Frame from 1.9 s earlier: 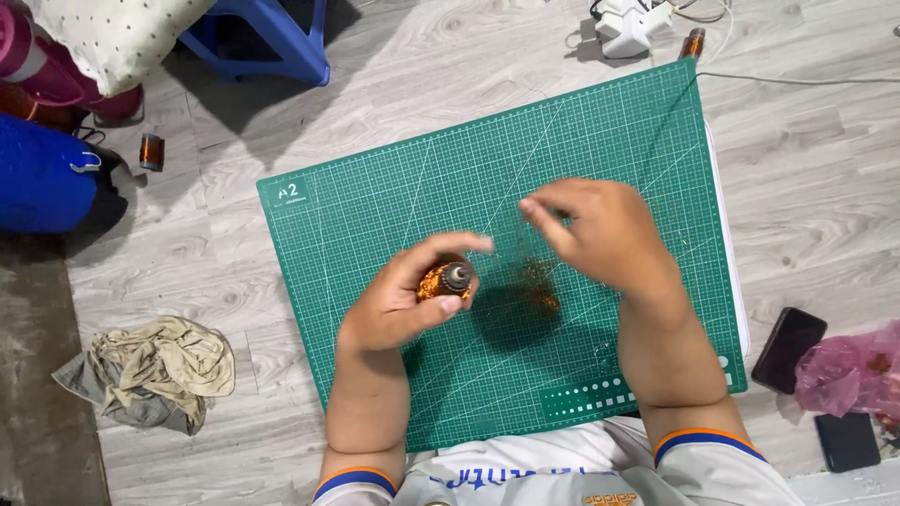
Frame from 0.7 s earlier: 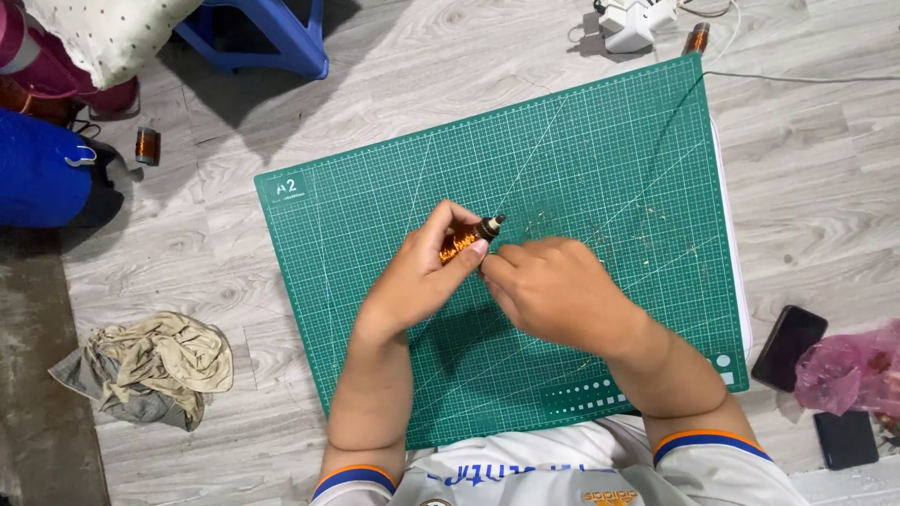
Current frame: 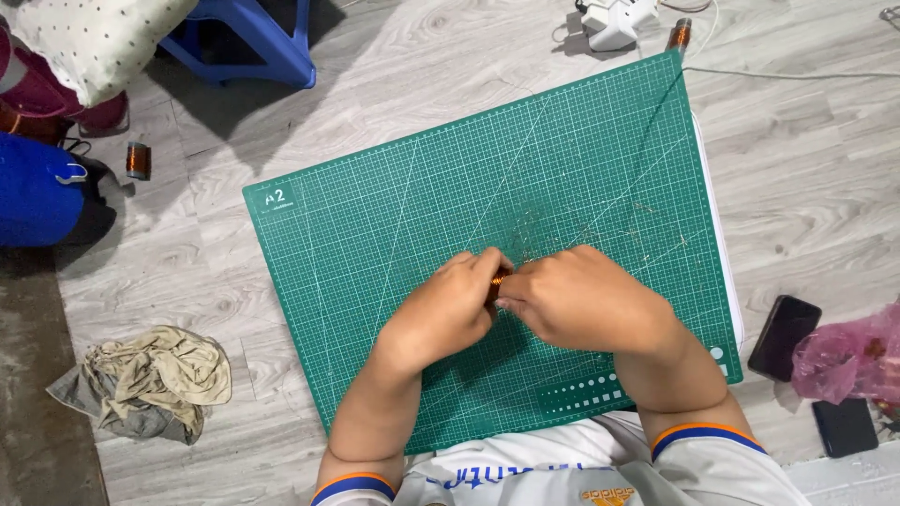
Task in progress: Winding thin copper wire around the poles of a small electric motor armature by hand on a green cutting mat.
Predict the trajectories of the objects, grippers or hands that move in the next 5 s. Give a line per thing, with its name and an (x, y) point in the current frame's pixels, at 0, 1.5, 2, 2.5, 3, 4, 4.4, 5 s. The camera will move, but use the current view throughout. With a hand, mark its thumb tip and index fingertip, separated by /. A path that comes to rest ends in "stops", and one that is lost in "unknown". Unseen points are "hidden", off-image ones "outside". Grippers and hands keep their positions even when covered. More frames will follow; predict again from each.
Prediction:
copper-wound motor armature: (496, 285) (489, 275) (472, 252) (499, 299) (448, 264) (447, 272) (459, 240) (474, 301)
loose tangle of thin copper wire: (534, 236) (535, 304) (533, 306) (531, 309) (536, 305) (538, 308) (535, 310) (530, 314)
left hand: (481, 306)/(507, 262) (521, 289)/(508, 249) (465, 253)/(490, 237) (499, 319)/(497, 206) (477, 282)/(478, 224) (478, 293)/(473, 236) (471, 236)/(473, 225) (488, 323)/(486, 209)
right hand: (517, 295)/(516, 307) (507, 254)/(499, 245) (490, 276)/(492, 282) (497, 275)/(498, 279) (474, 249)/(481, 265) (483, 255)/(484, 268) (478, 275)/(477, 282) (475, 272)/(474, 274)

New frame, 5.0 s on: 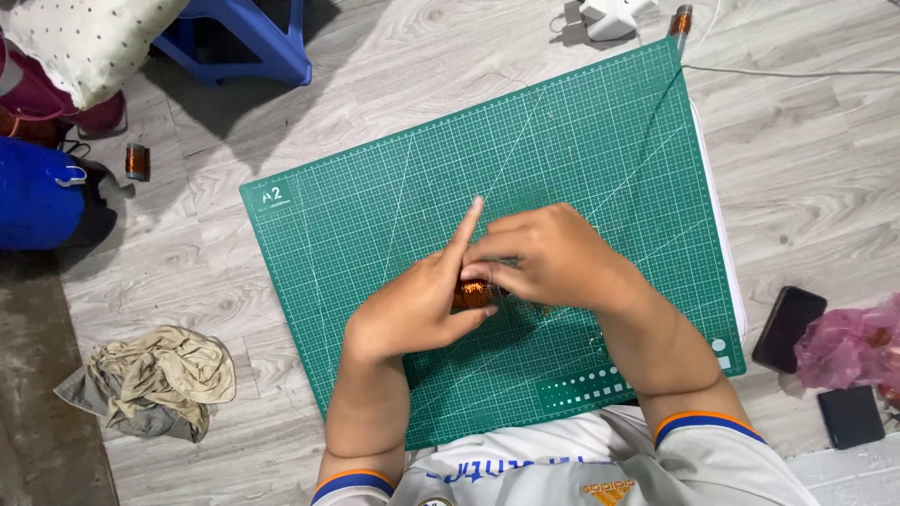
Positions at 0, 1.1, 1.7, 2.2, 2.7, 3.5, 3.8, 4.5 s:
copper-wound motor armature: (471, 294) hidden (420, 227) (474, 271) (439, 264) (420, 268) (435, 240) (451, 282)
loose tangle of thin copper wire: (527, 305) hidden (528, 304) (530, 301) (520, 306) (521, 317) (520, 331) (527, 298)
left hand: (485, 316)/(481, 201) (483, 283)/(488, 253) (454, 237)/(444, 207) (474, 319)/(501, 239) (461, 299)/(468, 217) (446, 283)/(443, 249) (436, 239)/(449, 222) (477, 311)/(461, 197)
right hand: (471, 264)/(470, 267) (481, 251)/(466, 257) (476, 241)/(459, 240) (487, 232)/(493, 243) (480, 228)/(474, 230) (466, 260)/(464, 269) (461, 273)/(463, 274) (476, 238)/(469, 243)

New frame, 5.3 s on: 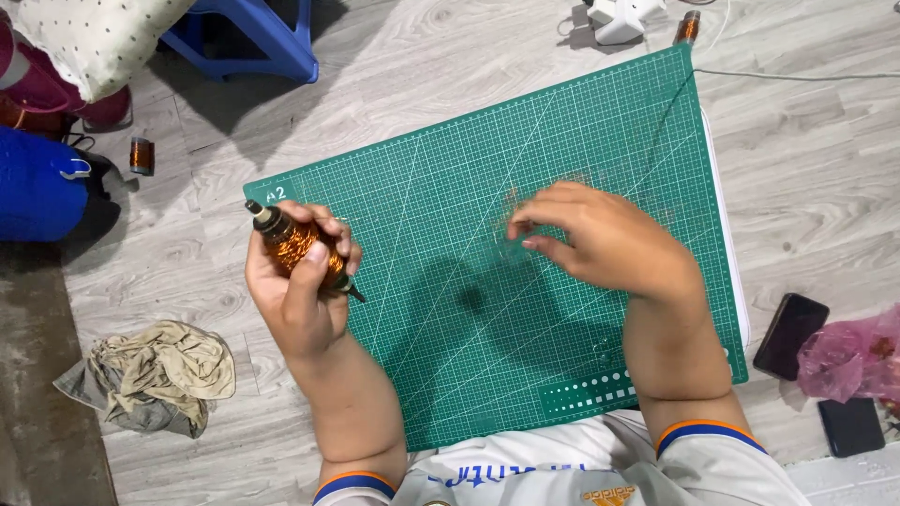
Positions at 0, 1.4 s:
copper-wound motor armature: (301, 249) (377, 286)
loose tangle of thin copper wire: (523, 225) (544, 264)
left hand: (324, 241)/(308, 214) (413, 288)/(398, 268)
right hand: (531, 241)/(514, 236) (585, 257)/(558, 223)

